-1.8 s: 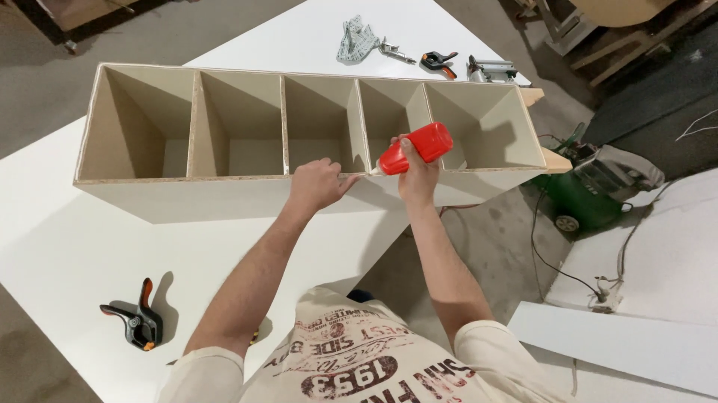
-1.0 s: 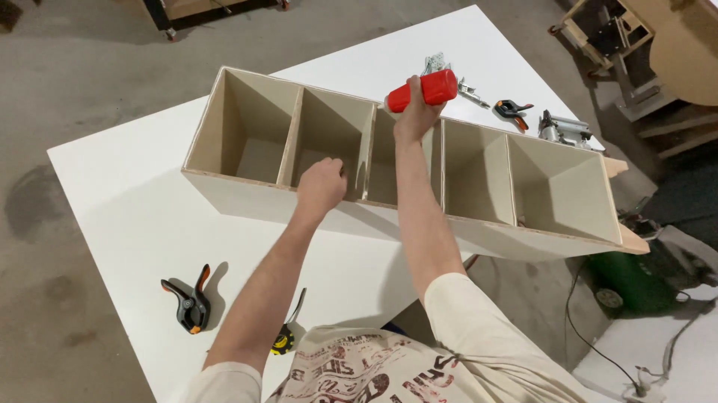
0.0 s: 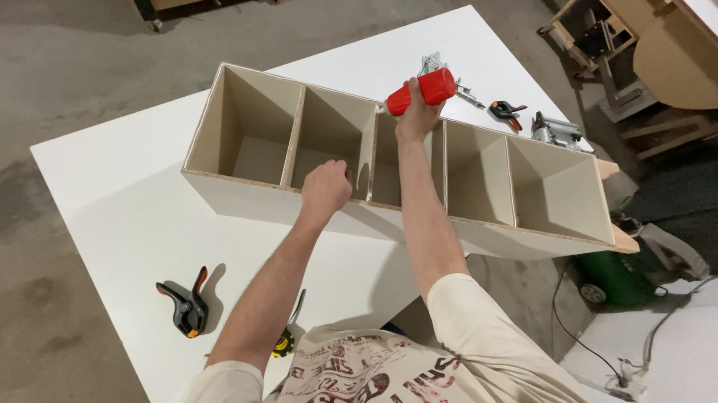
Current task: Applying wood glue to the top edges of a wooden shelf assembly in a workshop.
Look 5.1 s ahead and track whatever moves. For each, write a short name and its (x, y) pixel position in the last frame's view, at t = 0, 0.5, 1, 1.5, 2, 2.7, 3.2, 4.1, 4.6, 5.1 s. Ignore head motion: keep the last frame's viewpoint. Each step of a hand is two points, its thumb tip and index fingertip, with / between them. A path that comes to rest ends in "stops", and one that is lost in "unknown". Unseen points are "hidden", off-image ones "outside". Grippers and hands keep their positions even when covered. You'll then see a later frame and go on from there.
red glue bottle: (421, 92) (422, 106) (421, 123) (421, 140) (420, 160) (422, 181) (430, 155) (341, 67) (342, 68) (340, 76)
left hand: (343, 179)/(340, 181) (347, 175)/(341, 180) (347, 173)/(341, 179) (347, 173)/(342, 178) (347, 172)/(343, 177) (346, 172)/(341, 177) (331, 162)/(335, 156) (250, 155)/(261, 158) stops
right hand: (408, 79)/(434, 80) (409, 93)/(435, 91) (406, 112)/(430, 108) (407, 129)/(430, 123) (406, 150)/(430, 142) (407, 173)/(430, 165) (429, 141)/(444, 139) (329, 51)/(358, 57) (330, 54)/(360, 57) (327, 63)/(357, 64)

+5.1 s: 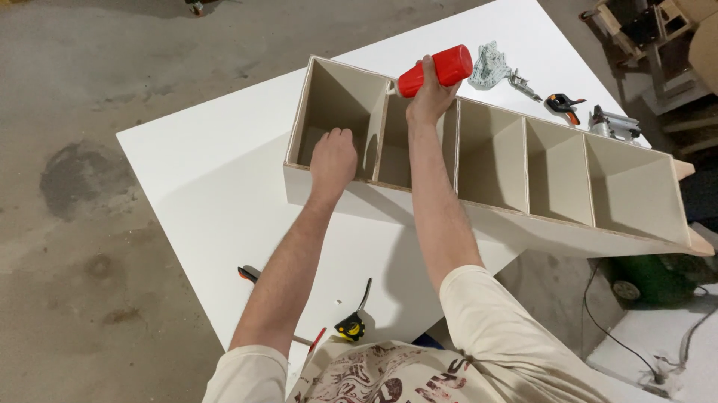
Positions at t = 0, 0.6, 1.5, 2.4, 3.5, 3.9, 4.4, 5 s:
red glue bottle: (435, 71) (432, 92) (429, 122) (426, 152) (330, 125) (328, 124) (340, 127) (378, 137)
left hand: (336, 150)/(347, 152) (336, 150)/(346, 151) (343, 146)/(345, 151) (342, 145)/(344, 151) (348, 228)/(331, 197) (353, 222)/(334, 188) stops
right hand: (428, 57)/(451, 58) (424, 78)/(447, 76) (415, 109)/(441, 104) (412, 141)/(438, 134) (309, 124)/(321, 113) (307, 123)/(325, 108) (320, 127)/(334, 112) (359, 136)/(377, 120)

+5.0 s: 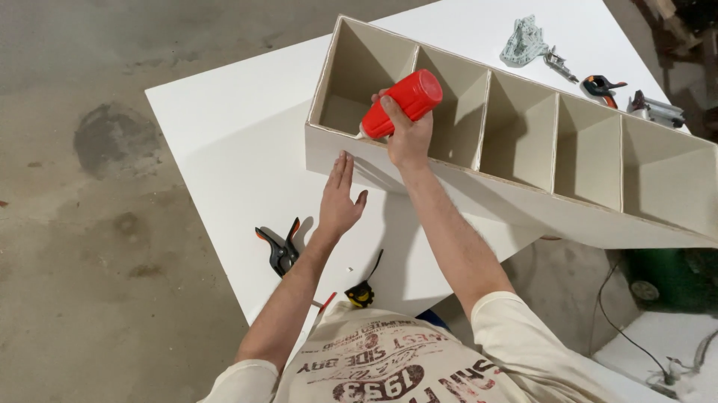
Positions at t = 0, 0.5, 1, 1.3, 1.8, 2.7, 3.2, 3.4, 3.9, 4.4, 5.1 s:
red glue bottle: (402, 104) (424, 113) (447, 121) (465, 127) (494, 138) (544, 154) (568, 161) (579, 166) (607, 179) (633, 187) (671, 198)
left hand: (366, 191)/(350, 157) (366, 190)/(350, 157) (378, 197)/(367, 163) (394, 204)/(390, 169) (422, 213)/(427, 181) (449, 222)/(464, 194) (443, 215)/(458, 189) (442, 214)/(455, 188) (445, 212)/(457, 188) (446, 213)/(456, 187) (526, 240)/(552, 221)
right hand: (382, 101)/(402, 86) (404, 108)/(422, 94) (428, 116)/(447, 104) (447, 121)/(465, 110) (476, 131)/(494, 120) (527, 146)/(547, 135) (552, 154)/(568, 144) (563, 158)/(578, 151) (592, 171)/(610, 163) (620, 178)/(639, 171) (656, 188)/(676, 184)

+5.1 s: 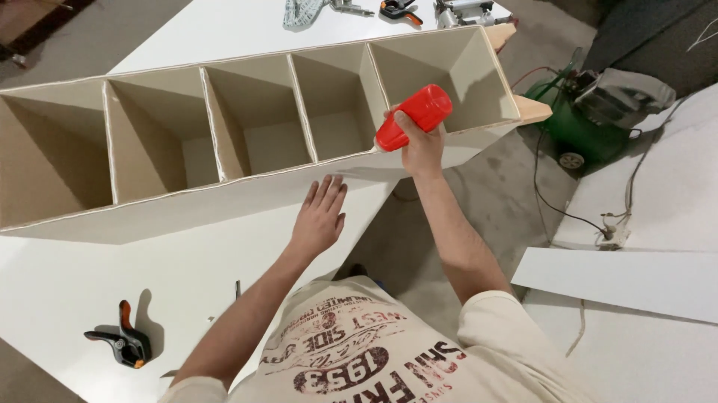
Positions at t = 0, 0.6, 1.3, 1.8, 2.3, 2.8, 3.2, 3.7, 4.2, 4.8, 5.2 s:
red glue bottle: (414, 118) (451, 112) (493, 104) (524, 99) (551, 94) (574, 90) (580, 89) (612, 108) (480, 192) (280, 291) (201, 352)
left hand: (342, 213)/(346, 186) (354, 205)/(359, 177) (355, 201)/(359, 176) (357, 201)/(359, 176) (358, 200)/(361, 175) (357, 200)/(359, 176) (357, 199)/(359, 175) (357, 198)/(359, 175) (397, 222)/(398, 194) (308, 284)/(289, 268) (238, 337)/(204, 329)
right hand: (394, 116)/(412, 101) (432, 109)/(450, 96) (475, 100)/(492, 91) (504, 93)/(521, 84) (533, 87)/(551, 79) (558, 80)/(576, 77) (562, 79)/(581, 76) (625, 95)/(607, 99) (496, 178)/(468, 187) (309, 273)/(303, 269) (241, 342)/(238, 332)

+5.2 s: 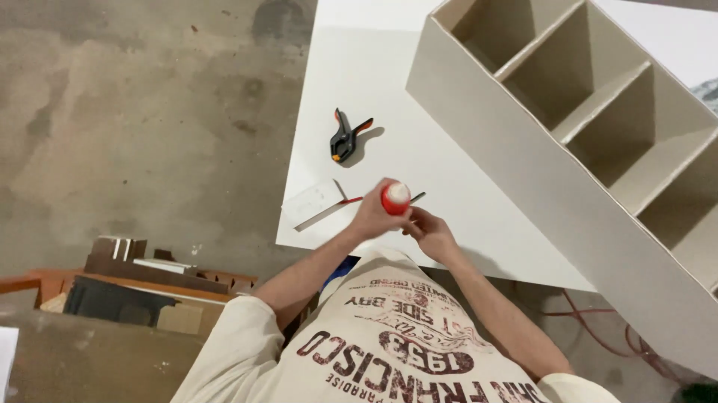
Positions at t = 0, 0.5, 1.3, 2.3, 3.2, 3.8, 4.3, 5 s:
red glue bottle: (395, 198) (294, 166) (304, 167) stops
yellow and black tape measure: (383, 208) (383, 208) (349, 223) stops
left hand: (412, 219)/(403, 188) (311, 170)/(295, 153) (318, 209)/(314, 209) (531, 307)/(524, 246) (583, 342)/(576, 341) outside outside outside
right hand: (401, 222)/(401, 214) (391, 241)/(392, 237) (341, 237)/(348, 213) (555, 257)/(511, 232) (611, 374)/(608, 370) outside outside outside

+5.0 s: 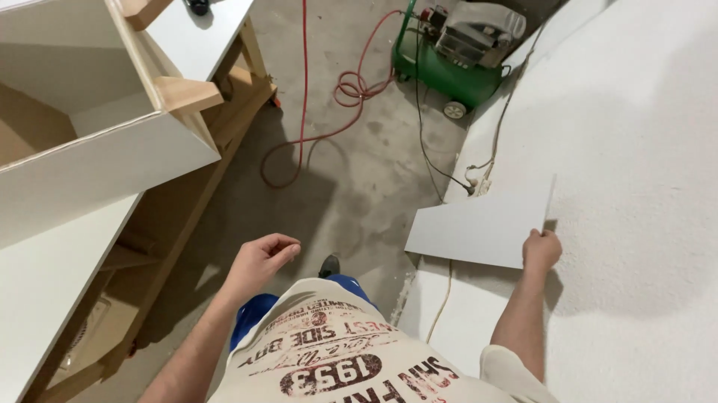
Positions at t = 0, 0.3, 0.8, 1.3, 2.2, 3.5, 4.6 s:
thin white panel: (488, 226) (448, 228) (238, 323) outside outside outside outside
left hand: (298, 250)/(300, 246) (263, 274)/(266, 268) (157, 352)/(160, 341) (39, 399)/(42, 389) (36, 370)/(39, 361) outside (22, 333)/(56, 333)
right hand: (534, 229)/(540, 233) (493, 221)/(496, 221) (318, 265)/(317, 253) (70, 336)/(68, 328) (22, 311)/(28, 312) (93, 265)/(97, 271) (62, 298)/(78, 279)

